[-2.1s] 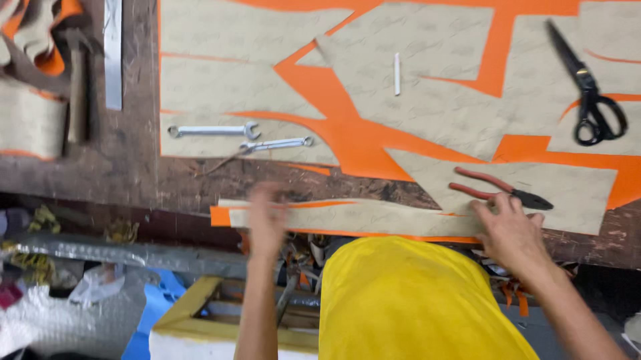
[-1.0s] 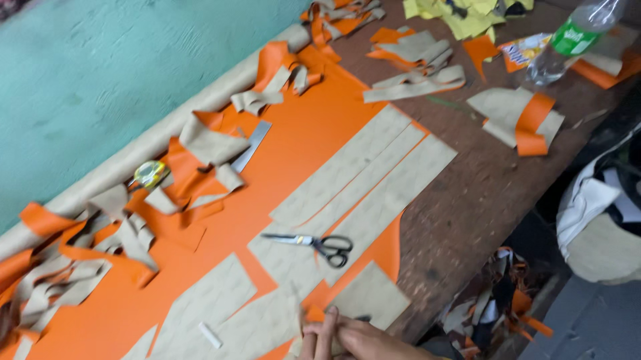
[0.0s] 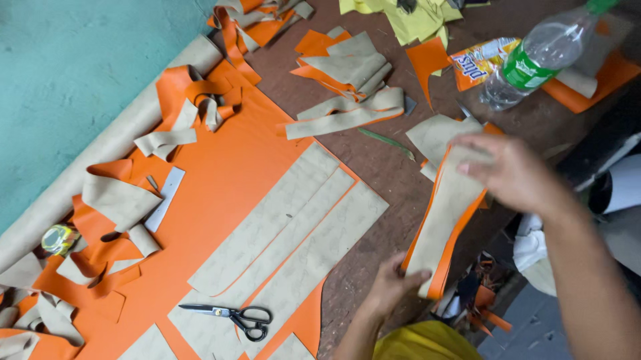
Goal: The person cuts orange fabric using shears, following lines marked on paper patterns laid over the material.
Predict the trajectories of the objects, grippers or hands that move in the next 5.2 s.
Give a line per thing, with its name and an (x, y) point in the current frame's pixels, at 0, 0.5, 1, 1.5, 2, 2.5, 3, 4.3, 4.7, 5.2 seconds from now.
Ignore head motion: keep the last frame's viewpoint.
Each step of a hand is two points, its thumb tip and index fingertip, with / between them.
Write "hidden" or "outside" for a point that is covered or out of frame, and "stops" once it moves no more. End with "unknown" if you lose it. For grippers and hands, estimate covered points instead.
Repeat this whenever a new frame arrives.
long beige and orange fabric strips: (448, 215) (438, 146) (323, 57) (126, 34) outside outside outside hidden hidden hidden
left hand: (429, 274)/(426, 260) (433, 260)/(431, 241) (387, 270)/(391, 257) (380, 242)/(384, 225) (339, 261)/(336, 248) (303, 264)/(301, 256) (300, 246)/(300, 241) (322, 289)/(319, 281) outside outside
right hand: (456, 167)/(449, 141) (475, 130)/(474, 104) (428, 28)/outside unknown

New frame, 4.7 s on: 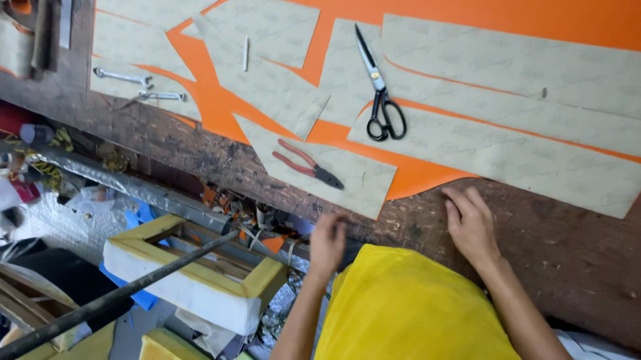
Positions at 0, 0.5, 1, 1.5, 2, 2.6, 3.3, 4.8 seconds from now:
red-handled pliers: (309, 166) (309, 166) (328, 148) (449, 98) (415, 98) stops
white chalk stick: (245, 54) (245, 54) (245, 54) (245, 54) (245, 54) (288, 105) (345, 172) (345, 180)
tapered beige pattern piece: (320, 172) (320, 172) (316, 170) (337, 178) (323, 183) (268, 175) (228, 165) (228, 165)
left hand: (343, 221)/(346, 213) (260, 179)/(253, 163) (262, 157)/(246, 150) (288, 187)/(289, 177) (257, 178)/(255, 169) (243, 185)/(241, 174) (207, 188)/(198, 173) (362, 192)/(320, 157)
right hand: (450, 201)/(447, 188) (327, 198)/(326, 178) (335, 173)/(346, 162) (456, 118)/(472, 115) (277, 76)/(274, 61) (246, 55)/(241, 42) (349, 169)/(349, 165) (356, 177)/(350, 174)

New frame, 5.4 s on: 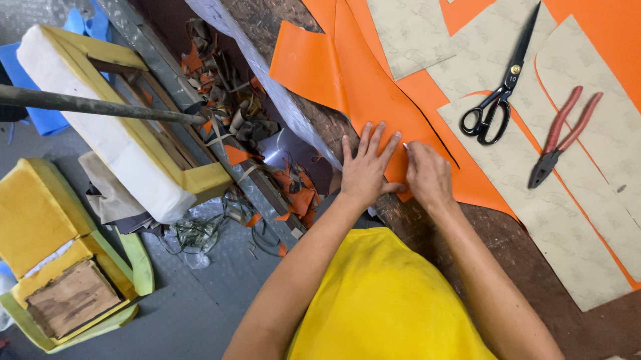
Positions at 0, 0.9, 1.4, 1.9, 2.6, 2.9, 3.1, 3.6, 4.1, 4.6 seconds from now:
white chalk stick: (406, 146) (410, 164) (474, 222) (489, 210) (427, 201) hidden hidden hidden hidden hidden
tapered beige pattern piece: (309, 68) (309, 68) (309, 68) (300, 72) (327, 40) (341, 27) (355, 37) stops
left hand: (399, 189)/(397, 131) (399, 192)/(395, 133) (361, 172)/(352, 143) (312, 121)/(328, 87) (298, 5)/(307, 13) outside (361, 131)/(367, 111) (365, 188)/(393, 140) stops
right hand: (407, 153)/(406, 149) (416, 174)/(413, 168) (476, 227)/(480, 220) (473, 224)/(477, 202) (421, 195)/(428, 189) (403, 194)/(402, 178) (393, 210)/(384, 176) (393, 204)/(383, 174) (392, 207)/(381, 176) (395, 210)/(385, 178)

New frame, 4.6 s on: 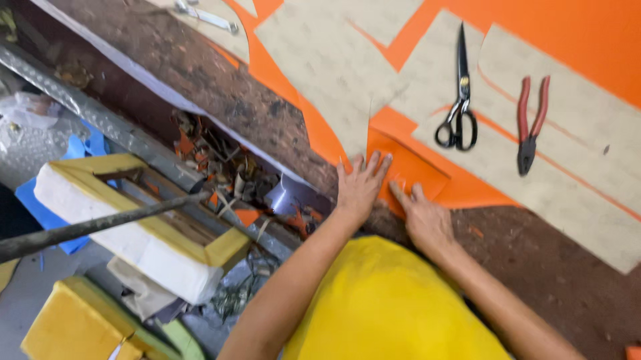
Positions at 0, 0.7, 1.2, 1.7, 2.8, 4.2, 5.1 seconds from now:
white chalk stick: hidden (434, 205) (389, 170) (386, 177) (389, 172) (483, 183) (426, 186)
tapered beige pattern piece: (320, 70) (320, 70) (320, 70) (320, 70) (320, 70) (323, 75) (355, 136)
left hand: (382, 203)/(388, 152) (390, 197)/(380, 149) (391, 196)/(377, 145) (392, 194)/(377, 143) (390, 196)/(377, 145) (357, 159)/(349, 128) (386, 178)/(381, 160)
right hand: (417, 214)/(396, 187) (422, 211)/(423, 189) (397, 178)/(390, 167) (398, 181)/(391, 174) (397, 179)/(391, 173) (477, 197)/(468, 190) (417, 206)/(420, 200)

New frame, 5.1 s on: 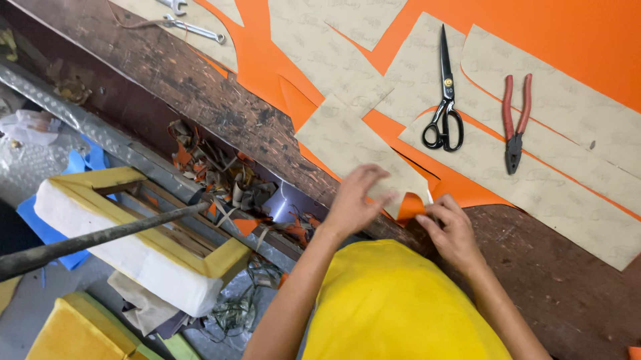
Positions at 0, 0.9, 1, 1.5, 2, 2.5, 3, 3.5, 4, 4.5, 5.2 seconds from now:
white chalk stick: (430, 198) (455, 239) (382, 185) (511, 190) (416, 216) (427, 210) (408, 189) (426, 174) (421, 176) (378, 179) hidden
tapered beige pattern piece: (356, 150) (488, 192) (418, 182) (423, 180) (346, 170) (313, 159) (326, 53) (341, 171) outside outside outside
tapered orange fabric piece: (401, 180) (401, 180) (401, 180) (401, 180) (401, 180) (310, 109) (294, 130) (281, 147) outside hidden hidden
tapered beige pattern piece: (330, 60) (330, 60) (330, 60) (330, 60) (330, 60) (330, 60) (330, 60) (330, 60) (330, 60) (284, 82) (300, 78)
left hand: (388, 193)/(383, 175) (295, 105)/(298, 87) (286, 93)/(290, 80) (316, 153)/(316, 131) (253, 106)/(261, 90) (290, 133)/(307, 127) (324, 28)/outside (326, 187)/(355, 185) outside (276, 64)/(254, 31) (276, 66)/(258, 35)
right hand: (422, 219)/(424, 212) (425, 199)/(430, 189) (360, 178)/(367, 170) (471, 184)/(491, 173) (402, 203)/(408, 210) (406, 197)/(410, 196) (388, 181)/(392, 180) (405, 174)/(399, 165) (399, 177)/(397, 166) (366, 175)/(364, 161) (336, 126)/(343, 104)

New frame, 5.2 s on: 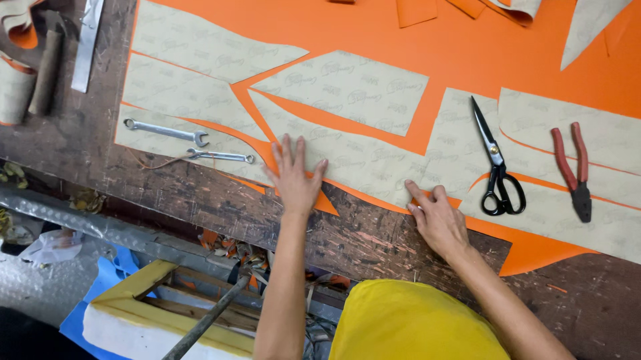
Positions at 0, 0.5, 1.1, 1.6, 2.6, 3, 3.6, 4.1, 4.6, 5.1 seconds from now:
white chalk stick: hidden hidden hidden (538, 251) (628, 280) stops
tapered beige pattern piece: (346, 158) (347, 153) (346, 153) (338, 138) stops
long beige pattern strip: (576, 220) (576, 220) (576, 220) (576, 220) (576, 220) (610, 208) (608, 211) (635, 217) (630, 214) outside
left hand: (327, 161)/(301, 137) (320, 163)/(294, 141) (317, 164)/(292, 144) (309, 201)/(305, 187) (501, 240)/(519, 223) (548, 277)/(550, 262) (554, 271)/(559, 256) (582, 233)/(583, 207) (566, 228)/(570, 205) (550, 237)/(559, 223)
right hand: (409, 207)/(408, 183) (409, 202)/(411, 177) (410, 202)/(414, 177) (526, 244)/(527, 244) outside outside outside outside outside (612, 189)/(623, 165)

